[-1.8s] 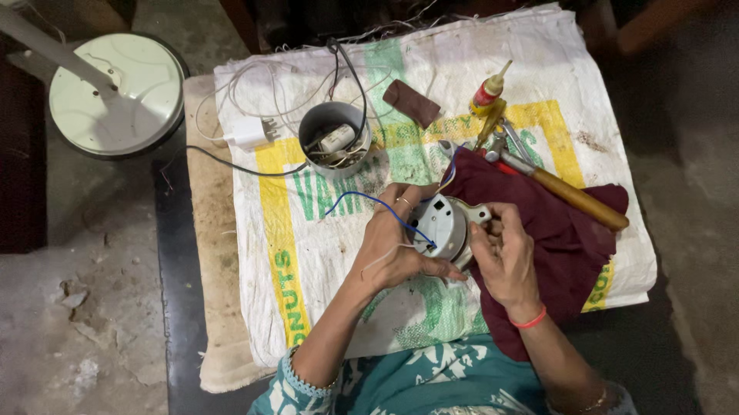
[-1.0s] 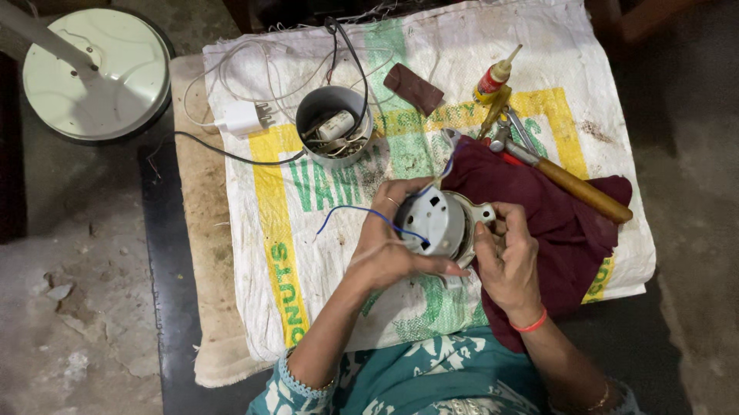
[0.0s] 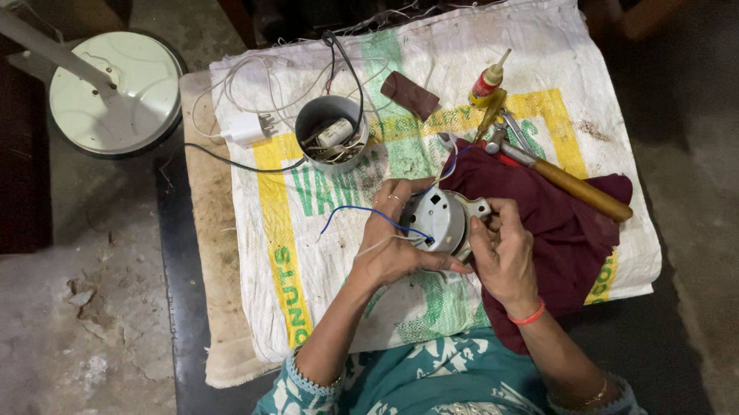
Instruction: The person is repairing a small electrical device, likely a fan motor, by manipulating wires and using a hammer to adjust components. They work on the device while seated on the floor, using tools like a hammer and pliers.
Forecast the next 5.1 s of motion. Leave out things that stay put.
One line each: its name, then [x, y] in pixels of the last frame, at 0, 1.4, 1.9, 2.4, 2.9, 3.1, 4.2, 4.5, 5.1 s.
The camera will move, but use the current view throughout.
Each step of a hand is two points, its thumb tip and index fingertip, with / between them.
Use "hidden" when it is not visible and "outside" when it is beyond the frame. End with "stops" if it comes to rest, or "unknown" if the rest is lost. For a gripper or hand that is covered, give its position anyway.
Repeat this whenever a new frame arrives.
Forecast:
left hand: [459, 273]/[432, 183] [457, 264]/[430, 184] [470, 263]/[430, 179] [468, 263]/[418, 177] [446, 280]/[427, 184] [440, 287]/[431, 187] [451, 265]/[430, 182] [449, 264]/[431, 181] [446, 273]/[430, 183]
right hand: [474, 219]/[482, 210] [479, 219]/[475, 215] [477, 217]/[473, 218] [474, 216]/[473, 222] [464, 210]/[472, 215] [466, 213]/[464, 211] [499, 213]/[474, 210] [479, 238]/[472, 226] [483, 232]/[477, 225]

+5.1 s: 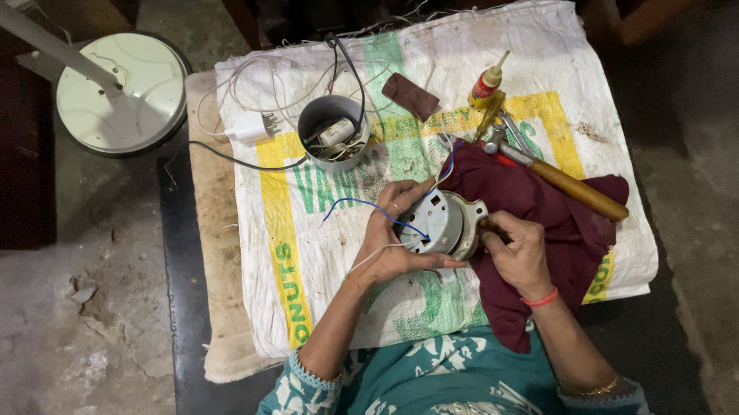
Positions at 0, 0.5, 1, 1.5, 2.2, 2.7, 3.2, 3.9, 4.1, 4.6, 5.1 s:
grey fan motor with wires: [440, 226] [440, 226] [442, 228] [443, 229] [446, 228] [444, 227] [444, 226] [443, 227] [439, 225] [434, 231] [446, 241]
left hand: [449, 269]/[433, 181] [450, 272]/[433, 181] [452, 252]/[433, 183] [454, 257]/[437, 188] [459, 260]/[443, 188] [455, 258]/[440, 182] [456, 254]/[440, 184] [458, 261]/[441, 180] [454, 261]/[441, 178] [384, 286]/[387, 188] [409, 214]/[421, 200]
right hand: [485, 230]/[479, 223] [487, 231]/[485, 225] [482, 228]/[480, 226] [482, 225]/[485, 227] [485, 225]/[487, 223] [486, 227]/[489, 223] [486, 229]/[489, 225] [494, 217]/[480, 209] [458, 230]/[473, 199] [446, 232]/[476, 194] [469, 246]/[480, 199]

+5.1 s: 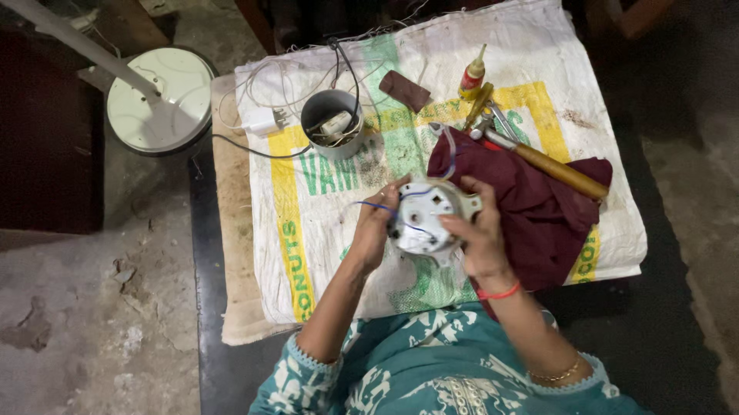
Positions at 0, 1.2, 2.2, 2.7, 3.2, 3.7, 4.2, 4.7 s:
grey fan motor with wires: [427, 217] [441, 203] [438, 206] [427, 196] [423, 191] [426, 197] stops
left hand: [392, 191]/[407, 182] [415, 208]/[415, 172] [406, 216]/[403, 183] [385, 201]/[395, 182] [387, 196]/[407, 178] [391, 195]/[406, 181] [407, 213]/[409, 188] [399, 213]/[399, 194]
right hand: [445, 218]/[459, 178] [470, 212]/[473, 172] [478, 181]/[462, 155] [443, 233]/[472, 149] [403, 221]/[451, 151] [402, 231]/[446, 155] [404, 238]/[446, 158] [489, 229]/[448, 168]

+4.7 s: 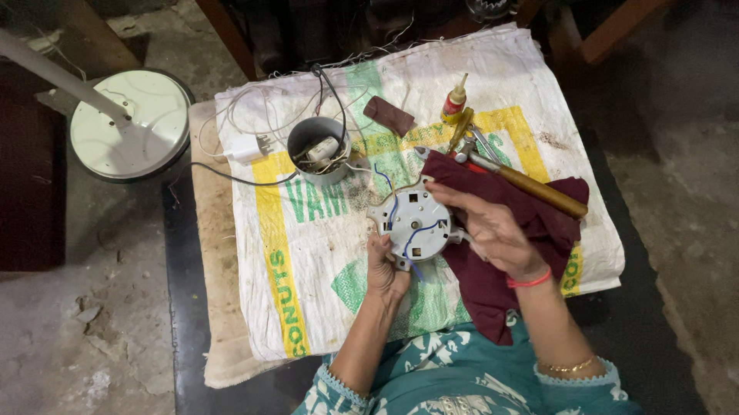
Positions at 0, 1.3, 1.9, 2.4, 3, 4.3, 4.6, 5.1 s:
left hand: [389, 238]/[388, 218] [391, 235]/[387, 226] [394, 234]/[392, 208] [389, 232]/[396, 212] [390, 229]/[399, 218] [408, 240]/[402, 208] [403, 245]/[404, 207] [404, 245]/[403, 179]
right hand: [481, 252]/[439, 196] [442, 196]/[430, 181] [446, 202]/[435, 176] [440, 202]/[425, 197] [440, 199]/[429, 203] [443, 210]/[422, 210] [438, 221]/[424, 206] [433, 248]/[453, 157]

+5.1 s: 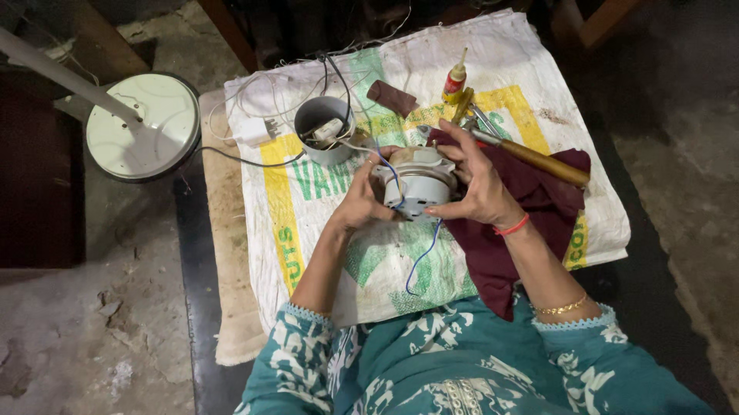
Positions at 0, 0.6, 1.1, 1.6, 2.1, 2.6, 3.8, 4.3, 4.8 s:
hammer with wooden handle: [523, 153] [523, 153] [521, 158] [516, 151] [516, 153] [514, 156] [508, 172] stops
left hand: [401, 214]/[399, 151] [403, 229]/[403, 161] [388, 223]/[395, 158] [387, 228]/[400, 159] [390, 235]/[403, 161] [387, 230]/[402, 161] [398, 217]/[392, 150] [402, 215]/[393, 139] [402, 199]/[400, 182]
right hand: [429, 214]/[446, 125] [434, 223]/[444, 129] [486, 146]/[492, 139] [473, 153]/[480, 139] [471, 154]/[477, 139] [472, 159]/[476, 143] [431, 218]/[435, 150] [429, 210]/[434, 148] [478, 160]/[489, 150]

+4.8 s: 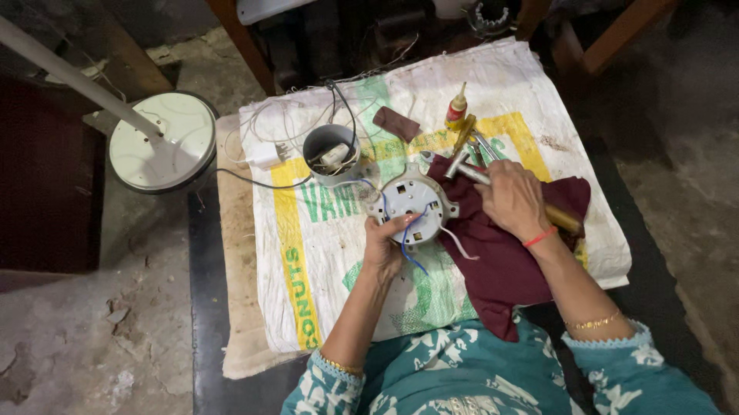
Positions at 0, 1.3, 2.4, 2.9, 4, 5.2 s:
hammer with wooden handle: [515, 196] [518, 192] [513, 189] [515, 183] [503, 197] [493, 196]
left hand: [406, 220]/[405, 204] [402, 214]/[401, 199] [402, 223]/[403, 206] [399, 228]/[401, 205] [405, 227]/[398, 208] [391, 232]/[398, 194]
right hand: [481, 184]/[491, 175] [480, 196]/[481, 179] [468, 188]/[471, 173] [475, 184]/[477, 164] [460, 194]/[465, 181] [408, 230]/[409, 155]

